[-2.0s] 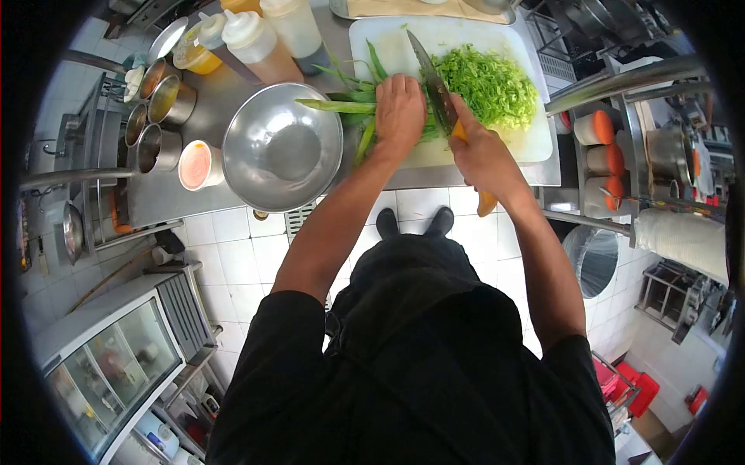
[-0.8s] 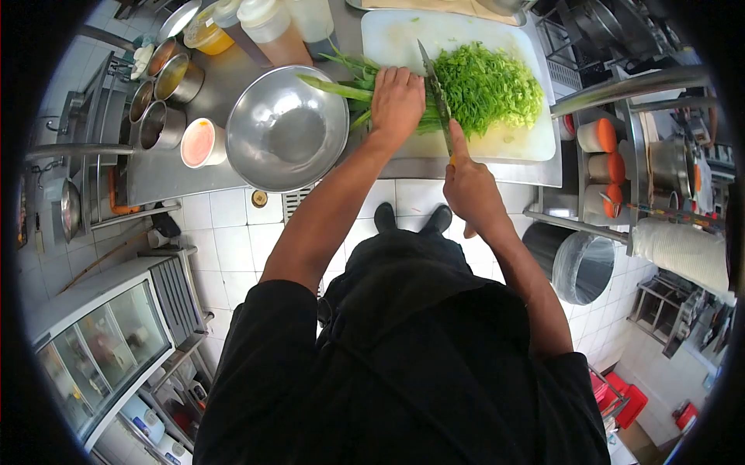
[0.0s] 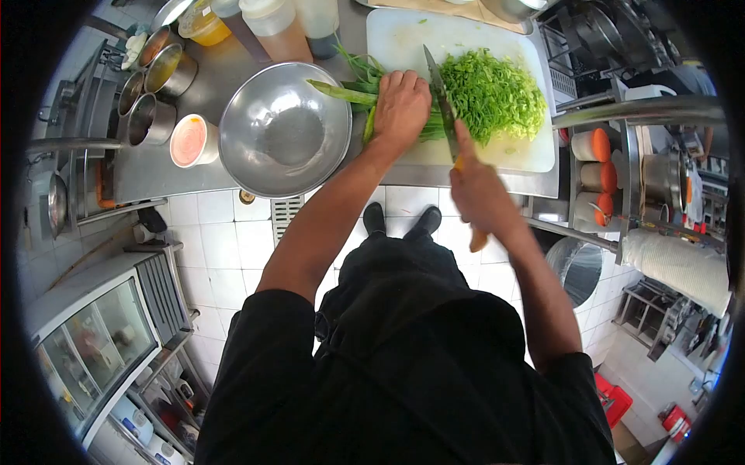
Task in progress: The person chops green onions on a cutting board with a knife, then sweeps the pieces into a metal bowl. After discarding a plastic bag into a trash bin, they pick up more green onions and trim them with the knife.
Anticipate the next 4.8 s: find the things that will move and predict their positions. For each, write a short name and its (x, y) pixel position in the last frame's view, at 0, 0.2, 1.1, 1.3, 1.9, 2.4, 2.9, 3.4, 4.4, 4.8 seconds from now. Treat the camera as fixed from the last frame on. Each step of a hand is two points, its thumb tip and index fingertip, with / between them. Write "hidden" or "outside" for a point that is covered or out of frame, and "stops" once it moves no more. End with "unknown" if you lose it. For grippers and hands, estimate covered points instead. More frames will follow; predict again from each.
knife with orange handle: (449, 127) (444, 107) (438, 102) (453, 122) (439, 116) (454, 110) (433, 78) (445, 96) (441, 107) (444, 106)
right hand: (455, 172)/(463, 126) (448, 143)/(456, 97) (446, 145)/(452, 100) (463, 160)/(464, 112) (441, 163)/(454, 116) (456, 153)/(469, 108) (432, 127)/(462, 83) (454, 129)/(460, 95) (452, 151)/(458, 106) (456, 142)/(459, 98)

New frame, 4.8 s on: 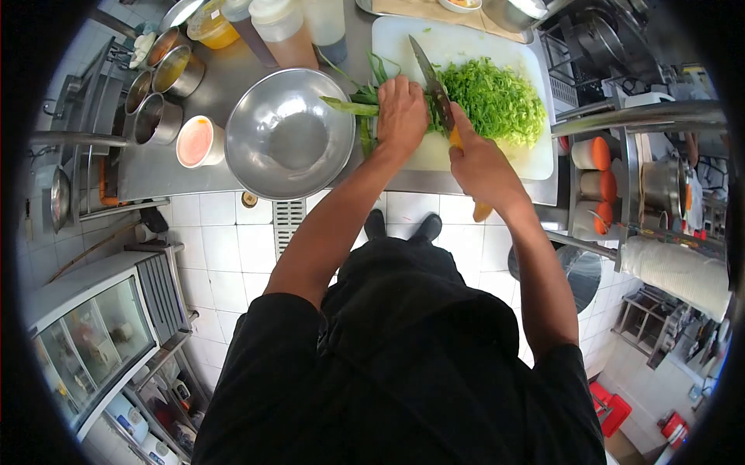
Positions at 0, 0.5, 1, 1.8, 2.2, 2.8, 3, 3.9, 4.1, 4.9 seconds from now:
knife with orange handle: (445, 114) (434, 118) (455, 110) (454, 123) (455, 122) (458, 117) (457, 129) (450, 115) (461, 115) (458, 138)
bunch of green onions: (375, 106) (375, 106) (379, 104) (391, 103) (386, 102) (381, 101) (383, 101) (383, 102) (383, 101) (390, 100)
left hand: (420, 97)/(416, 94) (416, 97)/(414, 91) (424, 97)/(421, 95) (438, 97)/(434, 95) (440, 98)/(433, 96) (433, 102)/(427, 97) (430, 99)/(424, 93) (431, 99)/(426, 95) (435, 99)/(429, 96) (441, 96)/(435, 95)
right hand: (456, 149)/(459, 106) (438, 171)/(446, 127) (461, 151)/(468, 110) (458, 171)/(467, 128) (456, 174)/(467, 129) (469, 151)/(471, 108) (465, 175)/(474, 126) (454, 158)/(465, 114) (467, 156)/(474, 113) (458, 181)/(470, 137)

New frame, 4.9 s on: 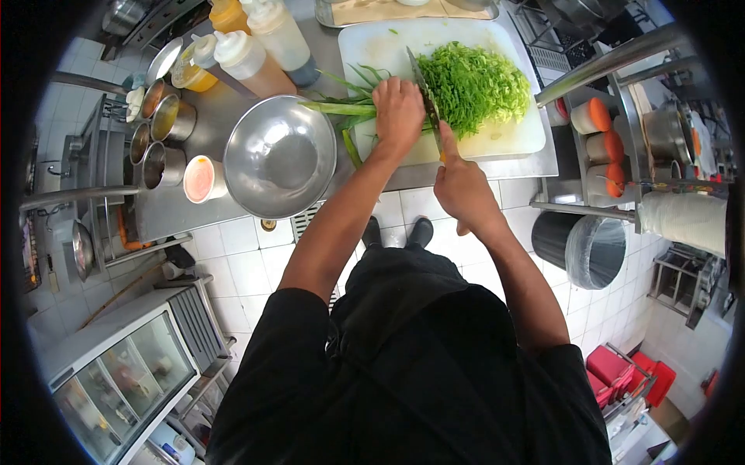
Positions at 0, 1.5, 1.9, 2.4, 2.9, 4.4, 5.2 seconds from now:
knife with orange handle: (436, 128) (422, 97) (433, 137) (430, 111) (425, 125) stops
right hand: (445, 170)/(449, 125) (432, 133)/(434, 89) (447, 179)/(451, 128) (447, 147)/(445, 103) (433, 181)/(438, 132) (442, 165)/(440, 120) (439, 167)/(438, 119)

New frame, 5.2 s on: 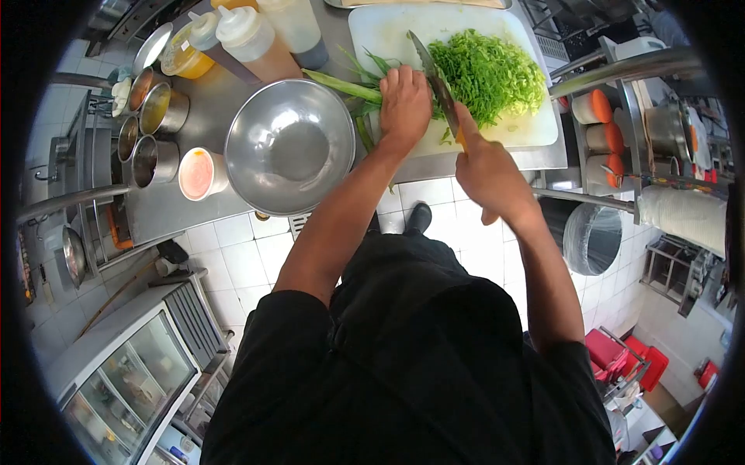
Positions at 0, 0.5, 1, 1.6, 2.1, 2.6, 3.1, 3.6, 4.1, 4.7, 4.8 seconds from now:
knife with orange handle: (451, 114) (449, 105) (439, 98) (455, 118) (448, 116) (437, 99) (435, 92) (439, 100) (439, 107) (436, 121) (428, 99)
right hand: (469, 162)/(465, 111) (467, 151)/(464, 103) (446, 143)/(447, 98) (471, 169)/(467, 118) (454, 172)/(458, 120) (449, 141)/(448, 92) (449, 133)/(450, 85) (452, 146)/(449, 95) (451, 159)/(452, 106) (448, 172)/(449, 116) (436, 150)/(439, 98)

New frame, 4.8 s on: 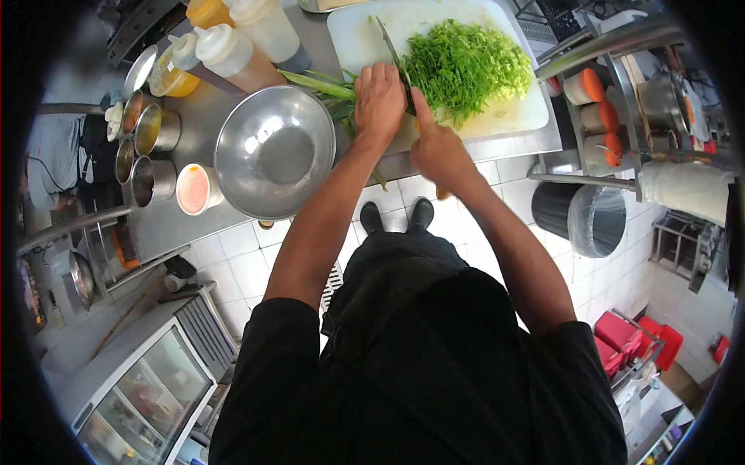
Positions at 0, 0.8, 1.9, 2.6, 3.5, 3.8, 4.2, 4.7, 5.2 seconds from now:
knife with orange handle: (410, 93) (445, 96) (425, 84) (423, 97) (426, 102) (427, 101) (425, 101) (413, 85) (419, 91)
bunch of green onions: (350, 94) (366, 93) (360, 95) stops
left hand: (398, 83)/(393, 78) (416, 78)/(409, 73) (408, 84)/(402, 79) (406, 84)/(401, 77) (408, 80)/(402, 78) (404, 79)/(398, 77) (404, 83)/(398, 79) stops
right hand: (423, 143)/(421, 91) (466, 134)/(453, 84) (440, 122)/(434, 73) (441, 141)/(434, 89) (442, 147)/(435, 93) (441, 152)/(439, 99) (439, 152)/(437, 94) (428, 123)/(421, 75) (440, 134)/(429, 84)

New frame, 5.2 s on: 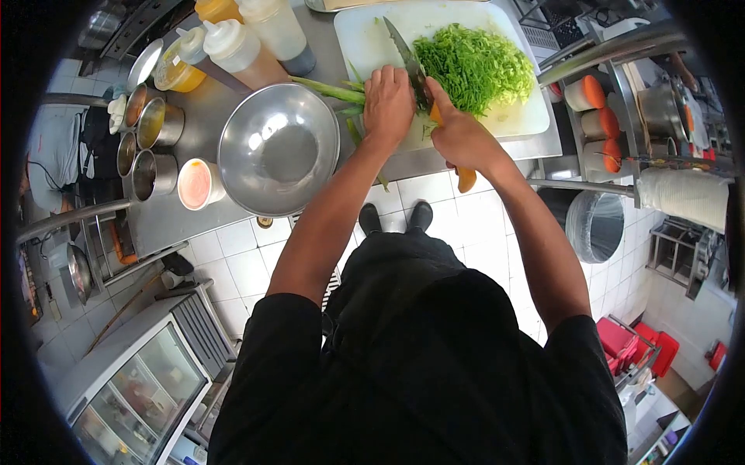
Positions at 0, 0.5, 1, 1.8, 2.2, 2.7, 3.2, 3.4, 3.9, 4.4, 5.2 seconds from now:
knife with orange handle: (424, 93) (422, 102) (419, 98) (416, 100) (419, 84) (485, 89) (571, 159) (607, 202) (635, 298) (635, 250) (547, 193)
bunch of green onions: (361, 99) (359, 98) (357, 103) (356, 104) (356, 102) (381, 100) stops
single green onion stalk: (355, 136) (355, 136) (355, 136) (355, 136) (355, 136) (355, 136) (355, 136) (355, 136) (355, 136) (355, 136) (376, 183)
left hand: (406, 87)/(402, 83) (403, 80)/(402, 73) (399, 90)/(399, 82) (398, 89)/(396, 87) (397, 87)/(396, 85) (386, 58)/(378, 56) (441, 23)/(433, 24) (587, 186)/(586, 183) (629, 247)/(629, 237) (554, 245)/(558, 237) (372, 215)/(371, 210)
right hand: (444, 136)/(434, 86) (436, 154)/(436, 99) (435, 151)/(430, 96) (439, 146)/(429, 91) (434, 123)/(430, 75) (480, 139)/(496, 89) (557, 215)/(573, 194) (593, 258)/(609, 247) (616, 329)/(624, 329) (617, 290)/(624, 288) (537, 270)/(551, 262)

